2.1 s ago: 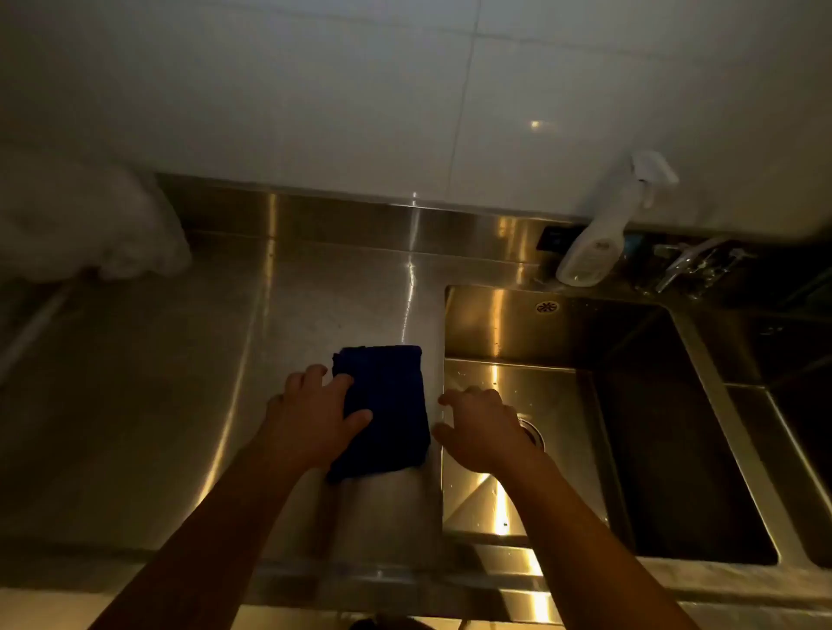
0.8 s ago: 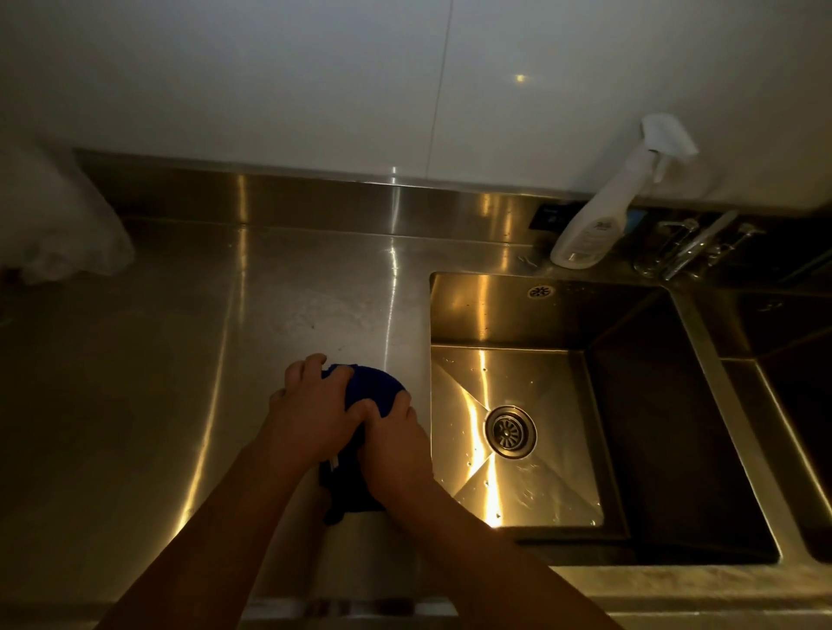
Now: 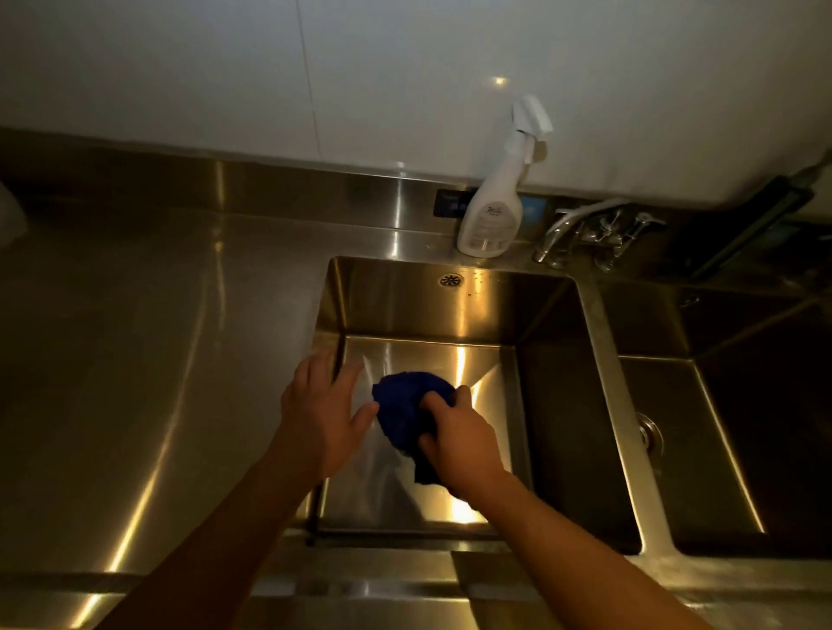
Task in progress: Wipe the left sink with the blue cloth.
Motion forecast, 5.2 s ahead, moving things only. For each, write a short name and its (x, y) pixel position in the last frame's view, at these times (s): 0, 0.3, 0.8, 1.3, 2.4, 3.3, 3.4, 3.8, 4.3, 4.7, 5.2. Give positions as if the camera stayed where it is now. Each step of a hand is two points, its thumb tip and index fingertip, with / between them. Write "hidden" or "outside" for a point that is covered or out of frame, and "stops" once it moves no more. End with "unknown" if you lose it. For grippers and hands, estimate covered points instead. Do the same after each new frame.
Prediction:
blue cloth: (416, 418) (491, 427) (483, 439) (477, 427) (480, 424) (481, 375) (480, 382) (483, 462) (490, 478) (483, 388) (491, 410)
left hand: (373, 398)/(359, 354) (416, 408)/(394, 360) (430, 406)/(411, 366) (421, 412)/(404, 378) (403, 431)/(391, 395) stops
right hand: (421, 433)/(423, 406) (496, 430)/(496, 406) (491, 441)/(491, 418) (478, 434)/(486, 401) (464, 434)/(469, 408) (464, 372)/(469, 349) (462, 380)/(467, 355) (464, 486)/(469, 437) (469, 505)/(474, 456) (456, 392)/(469, 363) (467, 422)/(477, 383)

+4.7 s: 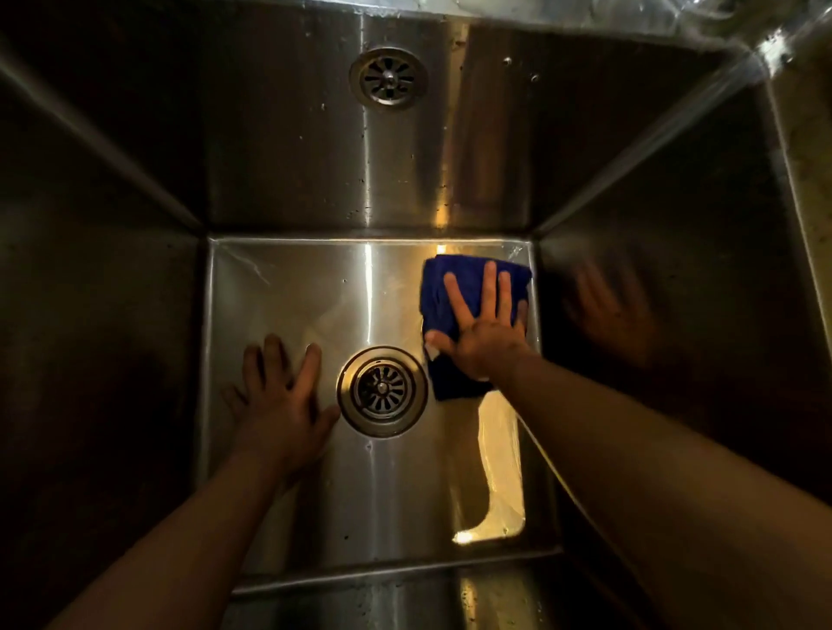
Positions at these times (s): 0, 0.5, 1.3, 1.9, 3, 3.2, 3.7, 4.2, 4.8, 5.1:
blue cloth: (473, 322) (486, 361) (478, 463) (459, 291) (420, 310) (493, 334) (488, 456) (482, 492) (388, 483) (292, 414)
left hand: (336, 406)/(312, 345) (336, 407)/(313, 345) (335, 406)/(313, 346) (335, 406)/(313, 345) (337, 407)/(312, 344) (337, 406)/(314, 345) (337, 405)/(312, 344) (343, 403)/(313, 344) (337, 421)/(319, 366) (267, 398)/(239, 357)
right hand: (426, 331)/(449, 275) (445, 380)/(462, 313) (425, 493)/(455, 418) (402, 297)/(435, 243) (385, 326)/(398, 273) (456, 342)/(474, 289) (447, 492)/(466, 413) (455, 529)/(457, 445) (395, 447)/(405, 411) (293, 407)/(286, 362)

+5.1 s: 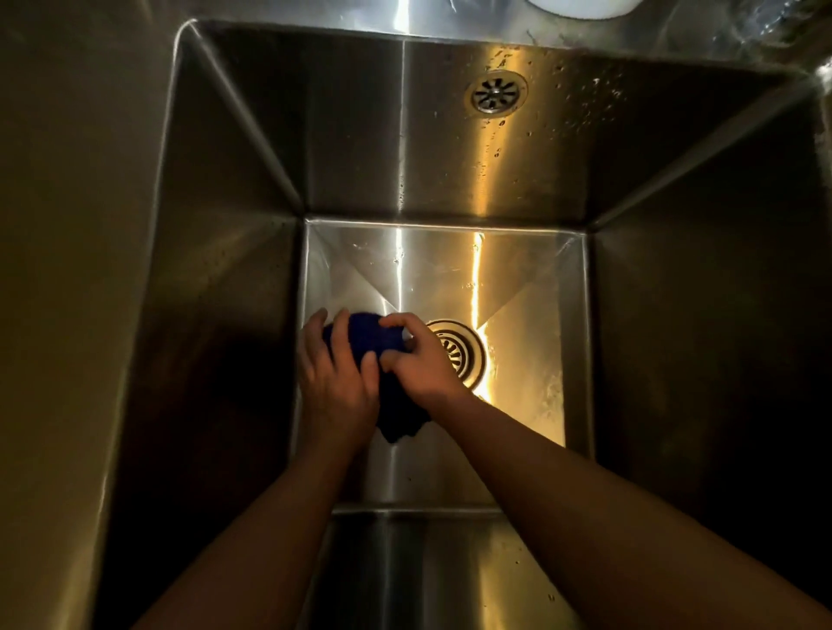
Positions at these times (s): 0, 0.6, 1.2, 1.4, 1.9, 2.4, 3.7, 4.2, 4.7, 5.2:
blue cloth: (382, 366) (372, 352) (358, 380) (359, 314) (365, 315) (359, 429) (343, 454) (348, 441) (399, 281) (479, 291)
left hand: (367, 350)/(341, 317) (416, 356)/(389, 316) (404, 382)/(378, 336) (402, 317)/(383, 270) (409, 320)/(389, 272) (400, 427)/(380, 384) (390, 471)/(364, 408) (400, 454)/(359, 399) (458, 292)/(418, 239) (510, 316)/(517, 269)
right hand: (382, 361)/(377, 324) (504, 340)/(513, 312) (499, 394)/(515, 344) (502, 372)/(512, 327) (500, 368)/(510, 325) (499, 369)/(511, 324) (495, 373)/(508, 325) (496, 373)/(508, 326) (498, 371)/(509, 324) (500, 369)/(551, 328)

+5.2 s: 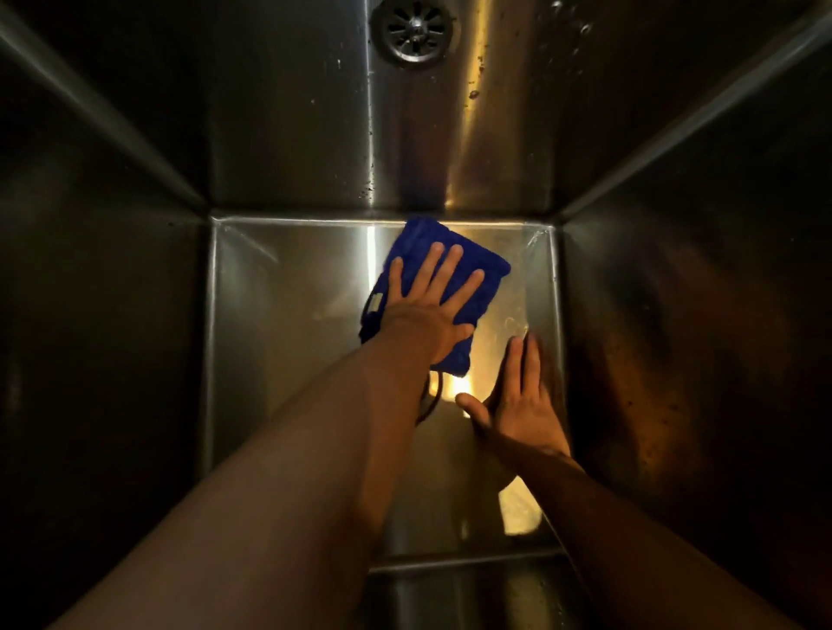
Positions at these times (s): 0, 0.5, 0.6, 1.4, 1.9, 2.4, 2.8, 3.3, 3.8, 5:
blue cloth: (433, 296) (252, 406) (260, 450) (294, 512) (362, 489) (361, 486) (364, 488) (529, 480) (424, 489) (419, 416)
left hand: (470, 325)/(476, 269) (316, 422)/(282, 357) (325, 470)/(288, 397) (348, 540)/(318, 453) (413, 493)/(386, 424) (306, 373)/(298, 317) (316, 380)/(303, 321) stops
right hand: (459, 390)/(517, 337) (459, 394)/(515, 337) (460, 397)/(513, 337) (456, 395)/(514, 332) (457, 387)/(493, 333) (317, 542)/(290, 469) (344, 537)/(315, 462) (524, 545)/(485, 458) (402, 528)/(379, 459) (415, 435)/(404, 407)

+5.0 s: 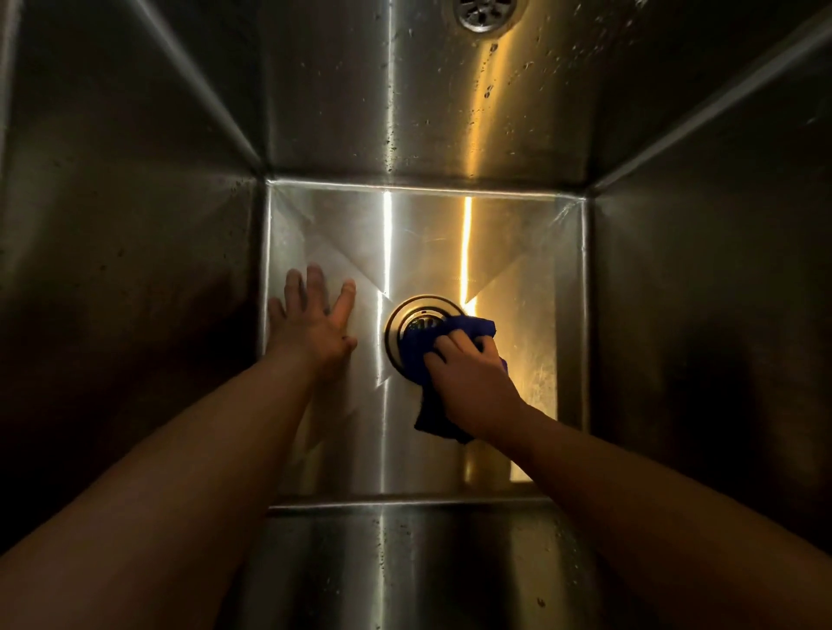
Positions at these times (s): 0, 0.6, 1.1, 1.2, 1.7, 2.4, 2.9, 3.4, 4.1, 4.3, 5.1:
blue cloth: (451, 370) (439, 344) (416, 362) (399, 351) (438, 352) (485, 379) (500, 351) (508, 360) (512, 362) (510, 360) (514, 345)
right hand: (447, 387)/(437, 362) (422, 367)/(418, 340) (410, 337)/(419, 325) (410, 332)/(422, 328) (402, 379)/(415, 342) (475, 334)/(472, 304) (515, 316)/(538, 304) (488, 398)/(485, 331) (479, 390)/(491, 334) (479, 390)/(495, 334) (475, 366)/(496, 311)

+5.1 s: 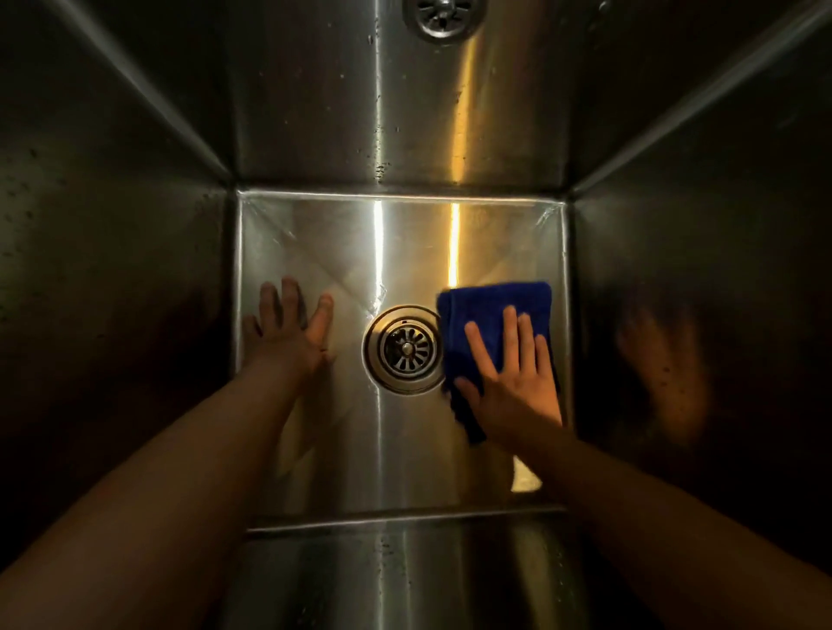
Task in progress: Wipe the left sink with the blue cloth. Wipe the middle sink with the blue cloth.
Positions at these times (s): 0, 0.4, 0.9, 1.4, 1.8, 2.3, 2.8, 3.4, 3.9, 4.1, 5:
blue cloth: (495, 353) (506, 406) (504, 275) (373, 292) (505, 301) (463, 431) (381, 427) (519, 399) (520, 399) (510, 405) (437, 422)
left hand: (332, 349)/(328, 292) (334, 347)/(327, 292) (332, 345)/(327, 291) (324, 346)/(300, 280) (324, 343)/(300, 284) (320, 337)/(300, 286) (307, 331)/(300, 286) (304, 345)/(298, 285) (337, 349)/(334, 301) (364, 372)/(363, 345) (436, 358)/(438, 350)
right hand: (456, 376)/(476, 319) (468, 440)/(483, 374) (458, 275)/(499, 232) (328, 311)/(347, 254) (468, 312)/(489, 261) (434, 478)/(436, 408) (354, 468)/(354, 399) (497, 431)/(506, 370) (518, 404)/(508, 382) (506, 415)/(495, 377) (434, 434)/(432, 350)

